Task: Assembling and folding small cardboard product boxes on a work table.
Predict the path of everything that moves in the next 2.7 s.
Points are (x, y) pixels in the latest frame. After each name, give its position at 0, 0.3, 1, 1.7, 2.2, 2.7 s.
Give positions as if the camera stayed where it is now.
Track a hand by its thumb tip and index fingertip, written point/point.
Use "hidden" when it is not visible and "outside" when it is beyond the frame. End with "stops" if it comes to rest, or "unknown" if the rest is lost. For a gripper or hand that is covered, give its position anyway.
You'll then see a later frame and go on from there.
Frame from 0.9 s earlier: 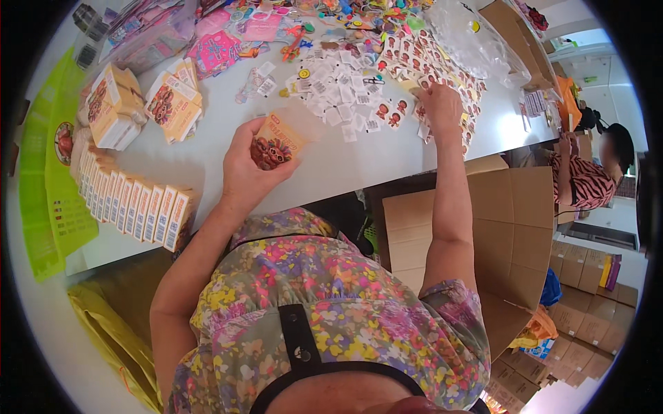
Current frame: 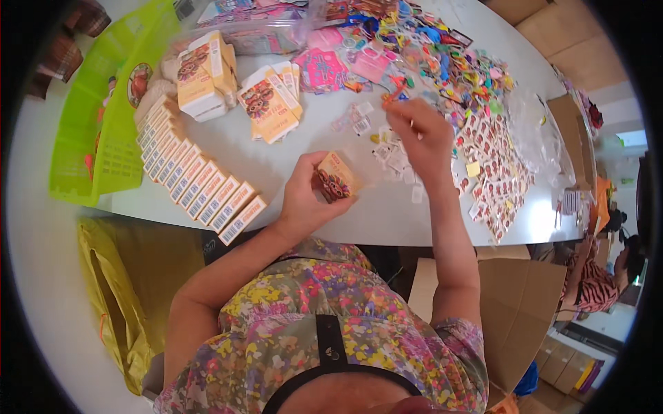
pink and purple cartoon card: (322, 70) (318, 69) (369, 150) (353, 178) (348, 180) (348, 173)
small plastic trinket toy: hidden hidden hidden hidden (419, 64) (450, 61)
right hand: (384, 122)/(381, 110) (329, 87)/(326, 58) (399, 141)/(403, 134) (356, 180)/(349, 165) (419, 65)/(426, 62) (455, 63)/(451, 48)

